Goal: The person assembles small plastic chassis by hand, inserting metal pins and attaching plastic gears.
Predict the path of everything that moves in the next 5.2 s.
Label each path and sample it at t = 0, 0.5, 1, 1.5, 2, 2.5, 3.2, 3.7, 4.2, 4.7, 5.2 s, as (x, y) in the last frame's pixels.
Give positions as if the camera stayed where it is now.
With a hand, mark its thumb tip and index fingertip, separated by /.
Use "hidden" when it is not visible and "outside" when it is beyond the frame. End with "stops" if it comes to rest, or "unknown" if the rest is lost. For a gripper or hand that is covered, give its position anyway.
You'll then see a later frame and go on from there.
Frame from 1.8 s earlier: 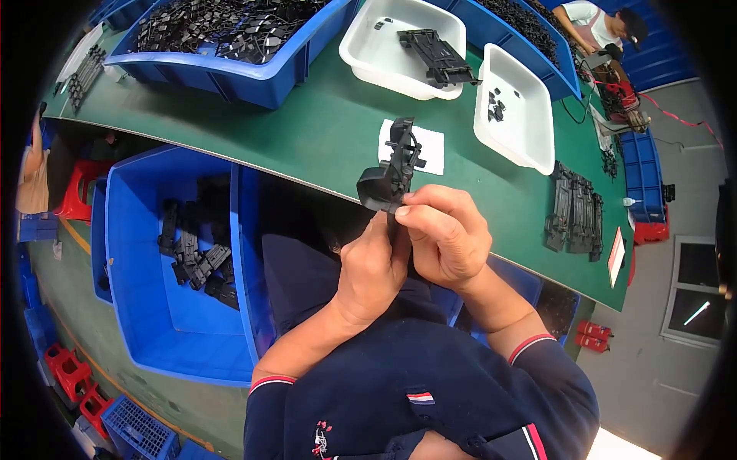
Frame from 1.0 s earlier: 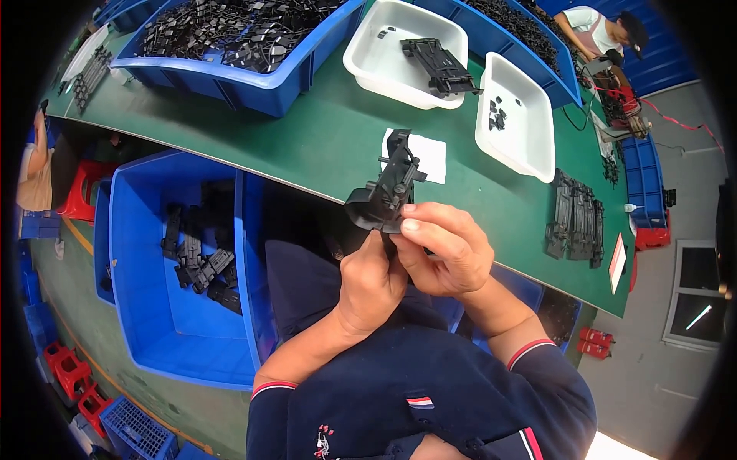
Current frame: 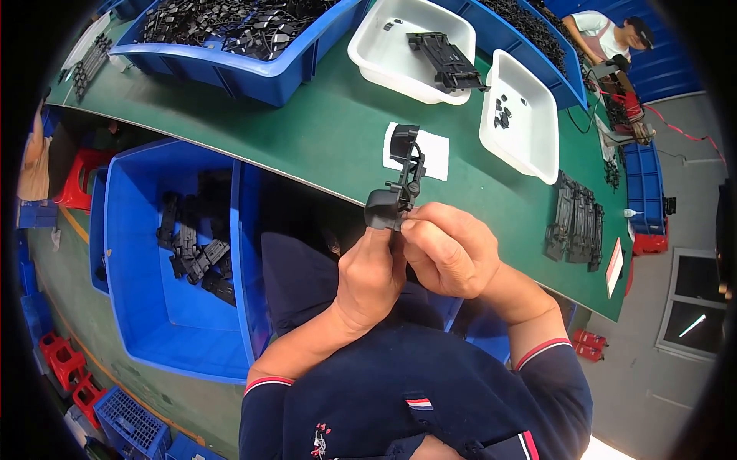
black plastic toy car chassis: (403, 187) (402, 184) (405, 183) (391, 187) (392, 199) (397, 205) (394, 203) (393, 200) (393, 199) (394, 200) (386, 201)
left hand: (393, 241)/(397, 212) (393, 242)/(397, 215) (397, 241)/(398, 217) (398, 244)/(399, 230) (402, 252)/(398, 253) (389, 256)/(396, 245) (391, 253)/(396, 240) (394, 252)/(394, 246) (396, 252)/(395, 248) (397, 253)/(393, 248) (401, 247)/(400, 236)
right hand: (414, 226)/(410, 223) (415, 222)/(411, 218) (412, 223)/(411, 217) (404, 233)/(411, 224) (403, 228)/(398, 241) (401, 236)/(400, 252) (403, 233)/(396, 247) (405, 233)/(395, 244) unknown

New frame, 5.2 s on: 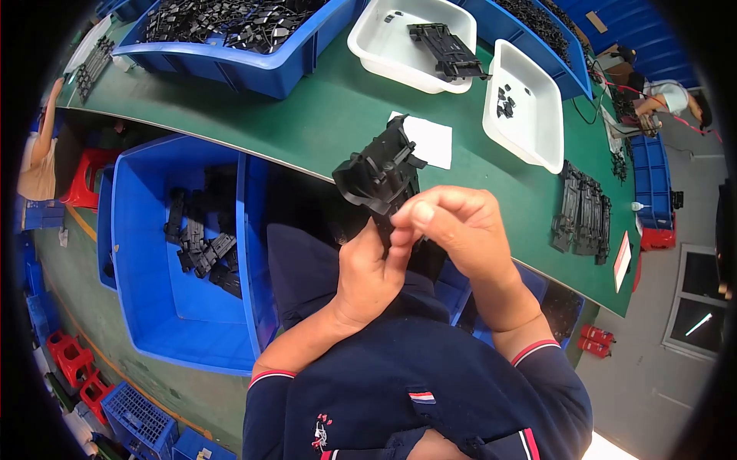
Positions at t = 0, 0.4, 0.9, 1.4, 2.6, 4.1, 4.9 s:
black plastic toy car chassis: (388, 187) (417, 213) (464, 240) (591, 245) (592, 215) stops
black plastic toy car chassis: (446, 51) (446, 51) (446, 51) (446, 51) (446, 51) (487, 75) (436, 209)
left hand: (404, 234)/(402, 224) (434, 247)/(438, 223) (486, 248)/(486, 233) (472, 247)/(475, 220) (411, 217)/(411, 195) (367, 215)/(365, 191) (381, 227)/(392, 199)
right hand: (417, 206)/(402, 216) (455, 209)/(444, 201) (498, 217)/(490, 226) (606, 248)/(602, 247) (571, 138)/(567, 136) (553, 88)/(542, 57) (488, 145)/(438, 116)

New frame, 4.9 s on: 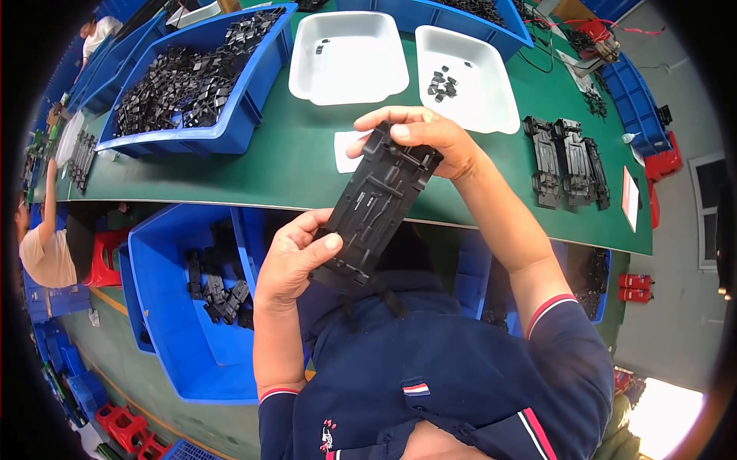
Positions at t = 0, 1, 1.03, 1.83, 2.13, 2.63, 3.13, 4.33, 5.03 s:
black plastic toy car chassis: (378, 205) (312, 209) (314, 208) (320, 195) (337, 180) (339, 183) (340, 183) (315, 181) (313, 179)
small black plastic tab: hidden hidden hidden (448, 89) (401, 135) (391, 141) (395, 134) (402, 210) (398, 211)
left hand: (334, 234)/(344, 208) (307, 207)/(315, 192) (309, 208)/(316, 192) (322, 195)/(324, 181) (341, 179)/(344, 165) (341, 175)/(348, 168) (344, 174)/(349, 166) (329, 187)/(333, 173) (332, 190)/(334, 174)
right hand: (400, 131)/(358, 124) (469, 88)/(469, 84) (465, 90)/(464, 86) (454, 92)/(449, 85) (406, 132)/(405, 132) (395, 139)/(397, 142) (400, 137)/(401, 134) (410, 217)/(407, 212) (406, 217)/(401, 212)

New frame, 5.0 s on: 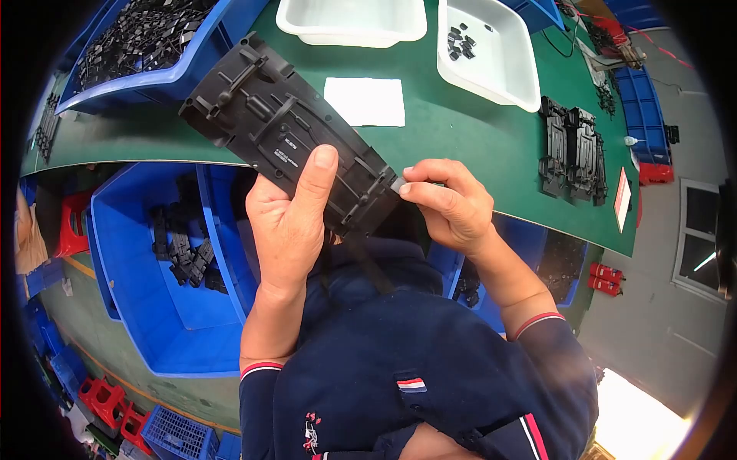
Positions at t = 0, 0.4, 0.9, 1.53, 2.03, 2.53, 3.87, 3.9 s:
black plastic toy car chassis: (296, 138) (294, 138) (315, 139) (326, 135) stops
small black plastic tab: hidden hidden hidden (450, 40) (403, 100) (395, 99) (382, 224) (382, 223)
left hand: (320, 155)/(323, 133) (327, 161)/(330, 138) (324, 135)/(329, 123) (336, 126)/(340, 117) unknown
right hand: (406, 192)/(404, 188) (406, 190)/(401, 187) (476, 80)/(476, 71) (452, 49)/(453, 44) (408, 102)/(403, 93) (399, 96)/(401, 91) (394, 233)/(386, 231) (394, 233)/(387, 231)

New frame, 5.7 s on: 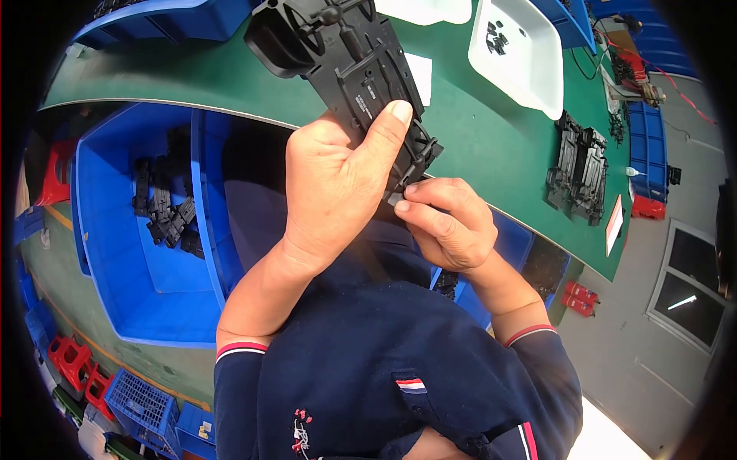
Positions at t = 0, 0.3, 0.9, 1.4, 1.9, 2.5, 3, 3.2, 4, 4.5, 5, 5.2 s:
black plastic toy car chassis: (366, 92) (365, 91) (350, 92) (342, 101) (343, 101) (349, 109) (347, 110) (348, 109) (359, 120) (367, 120) (372, 123) (375, 124)
small black plastic tab: hidden hidden outside outside outside (438, 65) (422, 72) (423, 72) (416, 84) (427, 101) (432, 102) (434, 101)
left hand: (400, 107)/(402, 122) (399, 105)/(402, 120) (370, 95)/(373, 94) (358, 98)/(362, 99) (363, 99)/(368, 101) (362, 95)/(366, 92) (358, 94)/(363, 93) (360, 94)/(364, 93) (388, 142)/(388, 140) (401, 159)/(401, 148) (404, 166)/(402, 149) (404, 166)/(400, 151)
right hand: (403, 210)/(404, 205) (399, 206)/(399, 199) (531, 76)/(531, 70) outside outside (441, 70)/(436, 61) (425, 75)/(422, 68) (426, 74)/(425, 68) (416, 108)/(425, 95) (419, 122)/(435, 115) (426, 124)/(438, 115) (430, 122)/(440, 113)

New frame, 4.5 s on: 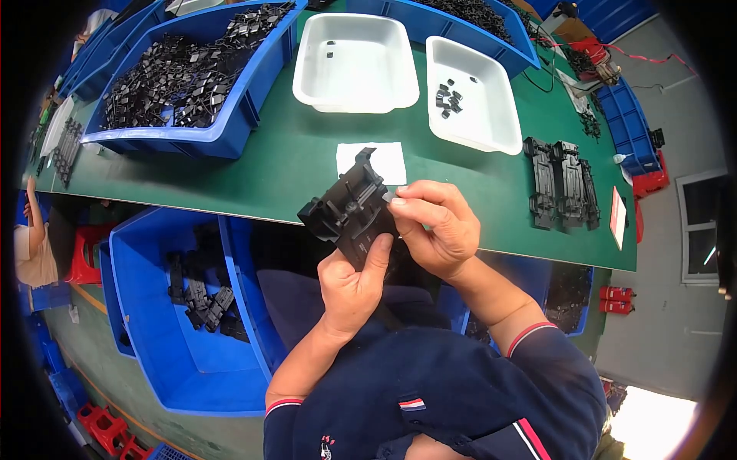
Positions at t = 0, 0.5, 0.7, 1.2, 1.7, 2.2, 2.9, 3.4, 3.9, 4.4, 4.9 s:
black plastic toy car chassis: (357, 215) (362, 215) (364, 215) (363, 214) (339, 204) (342, 205) (337, 202) (337, 205) (337, 205) (346, 206) (348, 207)
small black plastic tab: (329, 54) (329, 54) (329, 54) (329, 54) (329, 54) (334, 57) (412, 160) (397, 159) (406, 150) (365, 227) (349, 241)
left hand: (387, 238)/(386, 229) (391, 242)/(388, 229) (392, 241)/(388, 231) (392, 240)/(388, 232) (355, 205)/(360, 205) (350, 202)/(356, 198) (346, 192)/(352, 188) (343, 191)/(350, 186) (349, 195)/(348, 184) (375, 228)/(373, 218) (381, 246)/(375, 233)
right hand: (393, 207)/(398, 203) (399, 207)/(401, 202) (402, 205)/(402, 200) (401, 204)/(399, 197) (404, 136)/(400, 121) (339, 56)/(339, 54) (416, 157)/(415, 153) (401, 159)/(402, 154) (413, 157)/(412, 149) (379, 233)/(370, 233) (362, 250)/(361, 247)

